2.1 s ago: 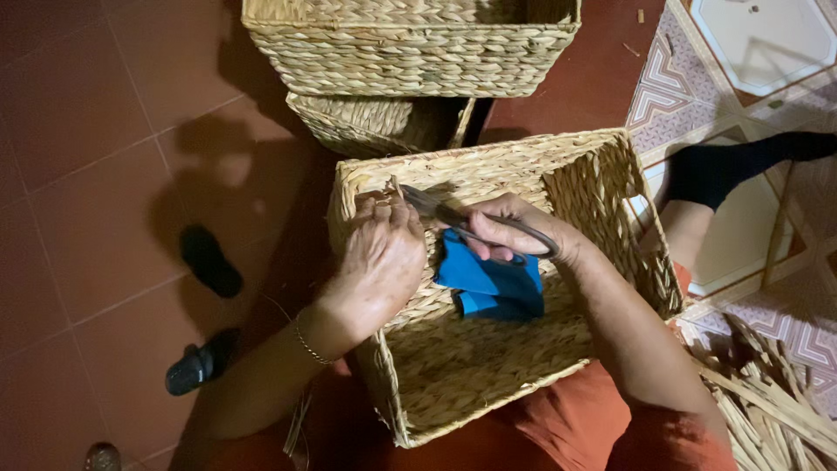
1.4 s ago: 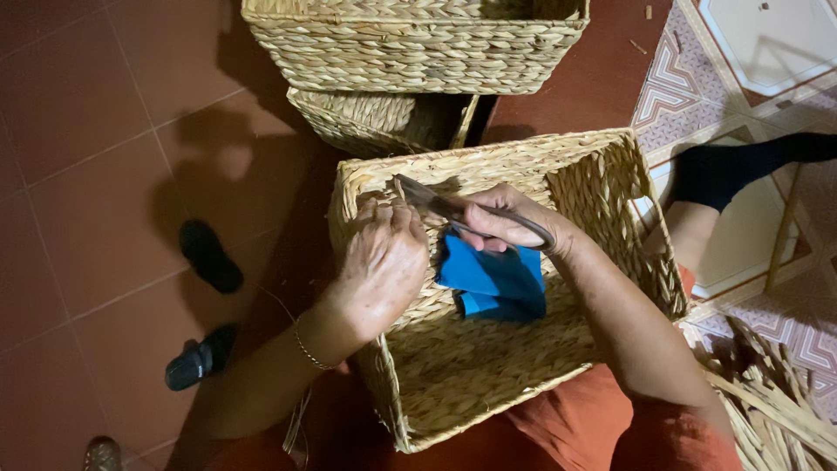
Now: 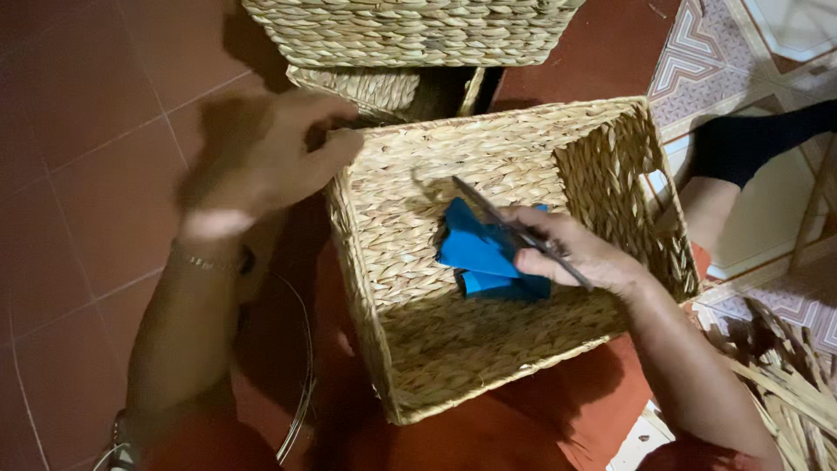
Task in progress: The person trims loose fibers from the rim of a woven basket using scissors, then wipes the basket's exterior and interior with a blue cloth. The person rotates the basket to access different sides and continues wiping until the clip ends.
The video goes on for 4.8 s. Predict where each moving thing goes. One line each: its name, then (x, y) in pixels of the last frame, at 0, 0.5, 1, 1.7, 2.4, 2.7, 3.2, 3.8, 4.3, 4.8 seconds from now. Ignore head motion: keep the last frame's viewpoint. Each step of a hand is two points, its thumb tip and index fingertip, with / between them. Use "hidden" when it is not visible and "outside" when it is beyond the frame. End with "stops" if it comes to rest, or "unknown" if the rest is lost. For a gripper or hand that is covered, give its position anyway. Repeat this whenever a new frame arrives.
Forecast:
woven rectangular basket: (507, 251) (520, 251) (518, 246) (522, 245) (523, 249) (522, 249) (525, 251) (533, 249) stops
dark metal scissors: (517, 230) (454, 221) (463, 221) (463, 221) (465, 221) (451, 233) (431, 232) (425, 228) (423, 229) (428, 238)
left hand: (343, 137)/(340, 133) (374, 153)/(372, 133) (379, 153)/(379, 125) (379, 130)/(383, 119) (374, 127)/(371, 122) (368, 147)/(363, 147) (388, 145)/(368, 136) (361, 153)/(361, 126) (366, 151)/(365, 126) (368, 155)/(364, 128)
right hand: (512, 267)/(494, 225) (455, 233)/(428, 213) (460, 228)/(440, 222) (458, 227)/(438, 222) (461, 222)/(449, 234) (436, 254)/(424, 213) (417, 243)/(408, 220) (423, 224)/(413, 256) (406, 225)/(399, 232) (426, 231)/(425, 267)

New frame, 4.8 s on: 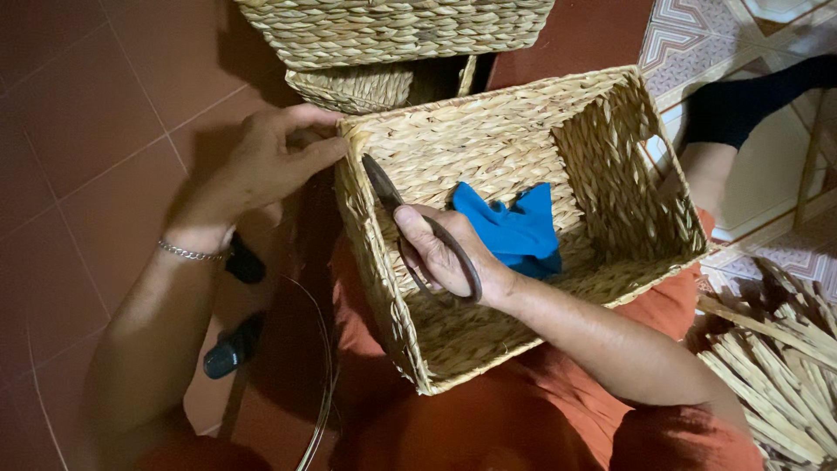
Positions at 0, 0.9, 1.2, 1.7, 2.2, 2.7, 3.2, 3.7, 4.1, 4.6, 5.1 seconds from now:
dark metal scissors: (412, 225) (407, 226) (407, 223) (411, 225) (439, 226) (431, 231) (416, 221) (431, 251) (426, 243) (433, 242) (452, 241)
left hand: (344, 148)/(340, 124) (357, 148)/(352, 127) (355, 149)/(351, 134) (352, 151)/(350, 133) (371, 155)/(361, 134) (377, 142)/(382, 122) (373, 125)/(370, 138) (354, 82)/(358, 62) (347, 142)/(343, 147) (355, 133)/(356, 135) (348, 138)/(347, 130)
right hand: (408, 217)/(413, 255) (403, 213)/(408, 248) (399, 218)/(387, 213) (408, 215)/(405, 235) (417, 229)/(425, 231) (406, 236)/(411, 231) (397, 214)/(390, 212) (397, 254)/(402, 222) (400, 248)/(400, 223) (405, 244)/(401, 220) (430, 242)/(443, 253)

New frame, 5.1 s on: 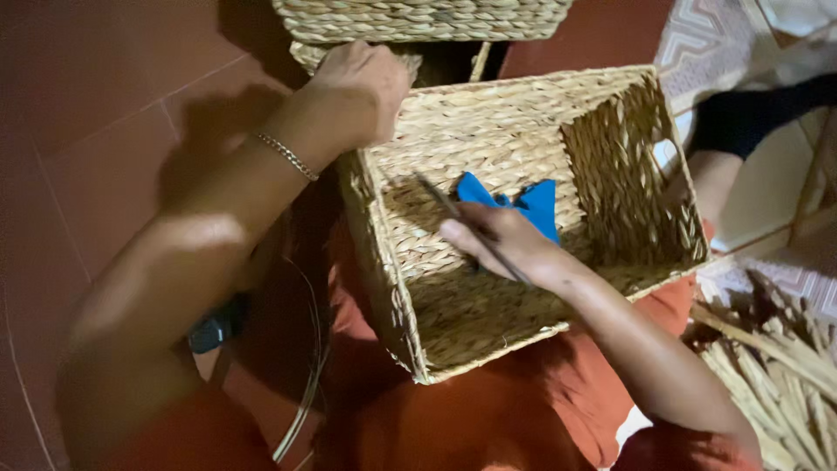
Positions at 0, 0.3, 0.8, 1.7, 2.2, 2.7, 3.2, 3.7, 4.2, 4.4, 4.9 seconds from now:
woven rectangular basket: (521, 216) (508, 220) (488, 222) (481, 223) (476, 216) (508, 224) (496, 222) (485, 213) (516, 218) (540, 215) (525, 214)
dark metal scissors: (471, 228) (545, 223) (746, 322) (737, 373) (714, 376) stops
blue cloth: (513, 207) (513, 207) (513, 207) (513, 207) (513, 207) (512, 215) (744, 157) (684, 269) (581, 323) (554, 327) (698, 315)
left hand: (365, 114)/(363, 106) (382, 109)/(379, 106) (396, 126)/(377, 114) (379, 128)/(374, 116) (379, 121)/(372, 116) (419, 123)/(403, 137) (375, 169)/(349, 116) (370, 182)/(332, 110) (401, 180)/(380, 95) (427, 158)/(415, 79) (371, 134)/(358, 63)
right hand: (443, 227)/(454, 238) (537, 228)/(529, 231) (746, 310)/(731, 314) (713, 378)/(763, 380) (610, 212)/(624, 194) (510, 264)/(477, 212) (754, 221)/(763, 175) (646, 296)/(668, 285) (531, 375)/(556, 331) (519, 379)/(539, 335) (683, 340)/(694, 328)

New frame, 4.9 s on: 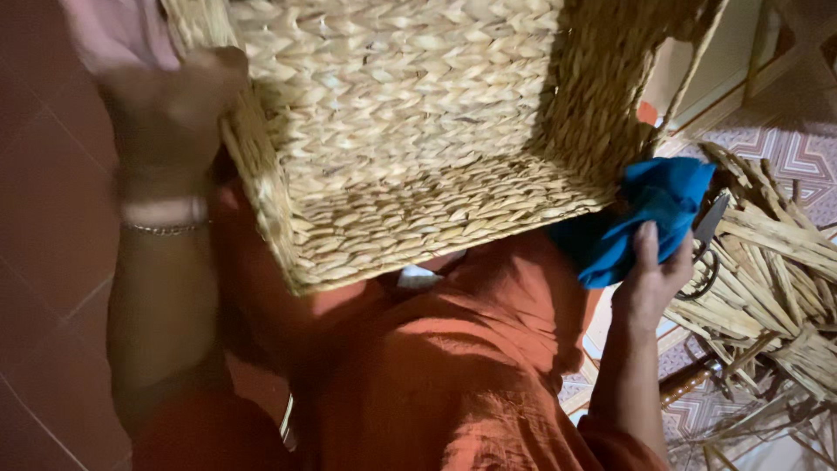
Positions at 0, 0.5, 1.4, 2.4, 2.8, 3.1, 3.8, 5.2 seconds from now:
woven rectangular basket: (438, 118) (424, 123) (408, 107) (391, 104) (402, 108) (399, 105) (412, 106) (410, 122)
blue cloth: (643, 216) (632, 190) (539, 86) (531, 86) (364, 200) (491, 119) (400, 176) (385, 166)
left hand: (197, 56)/outside (173, 67)/outside (224, 143)/(216, 118) (246, 149)/(230, 122) (224, 163)/(232, 130) (242, 150)/(236, 129) (244, 154)/(239, 137) (258, 180)/(259, 154)
right hand: (648, 220)/(662, 202) (632, 188)/(644, 169) (537, 130)/(565, 77) (538, 124)/(543, 99) (375, 237)/(366, 216) (514, 143)/(504, 125) (425, 192)/(415, 168) (409, 204)/(392, 171)

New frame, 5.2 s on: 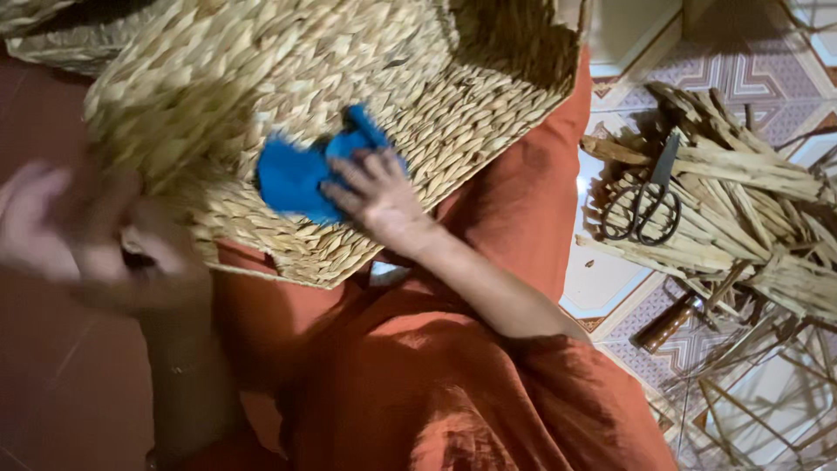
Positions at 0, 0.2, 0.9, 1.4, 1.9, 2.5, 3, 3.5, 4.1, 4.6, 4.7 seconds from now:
woven rectangular basket: (337, 118) (333, 116) (320, 109) (314, 115) (315, 116) (316, 120) (315, 121) (317, 118) (318, 117) (319, 112) (314, 110)
dark metal scissors: (653, 191) (653, 191) (651, 185) (643, 192) (626, 219) (476, 225) (469, 220) (497, 230) (491, 217) (498, 211) (501, 191)
blue cloth: (318, 170) (356, 150) (335, 155) stops
left hand: (146, 226)/(140, 199) (365, 225)/(372, 206) (475, 150)/(474, 147) (464, 144)/(456, 145) (467, 150)/(459, 149) (461, 153)/(453, 152) (462, 154)/(452, 152) (430, 121)/(434, 112) (461, 89)/(466, 83) (460, 81)/(460, 80) (460, 80)/(459, 80)
right hand: (359, 201)/(331, 173) (356, 230)/(336, 196) (628, 208)/(642, 195) (624, 218)/(657, 203) (647, 231)/(600, 207) (509, 200)/(444, 214) (494, 196)/(441, 210) (532, 212)/(472, 202) (521, 194)/(462, 198) (532, 182)/(468, 187) (534, 165)/(470, 169)

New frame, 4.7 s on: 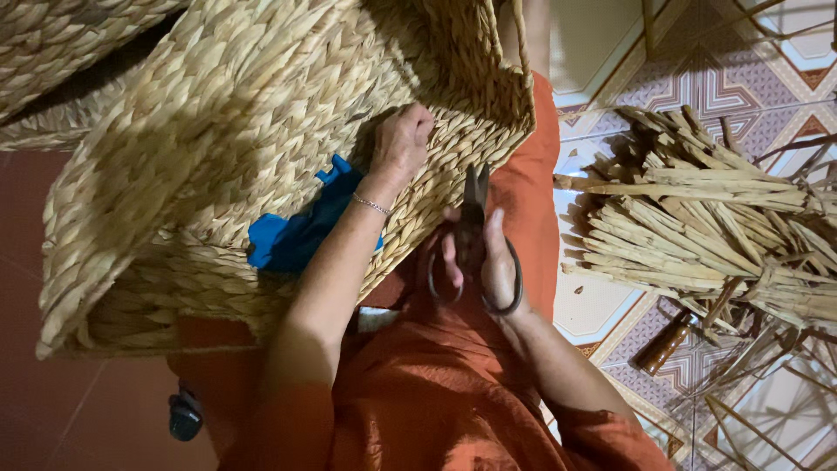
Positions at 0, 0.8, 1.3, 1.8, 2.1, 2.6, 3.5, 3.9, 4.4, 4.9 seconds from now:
dark metal scissors: (473, 238) (436, 191) (436, 192) (434, 183) (433, 177) (434, 182) (431, 176) (429, 179) (492, 203) (512, 203)
right hand: (504, 209)/(444, 215) (457, 163)/(418, 178) (453, 165)/(418, 178) (448, 152)/(416, 167) (452, 142)/(417, 155) (445, 146)/(420, 171) (442, 142)/(416, 165) (438, 143)/(414, 176) (509, 186)/(464, 179) (530, 185)/(491, 175)

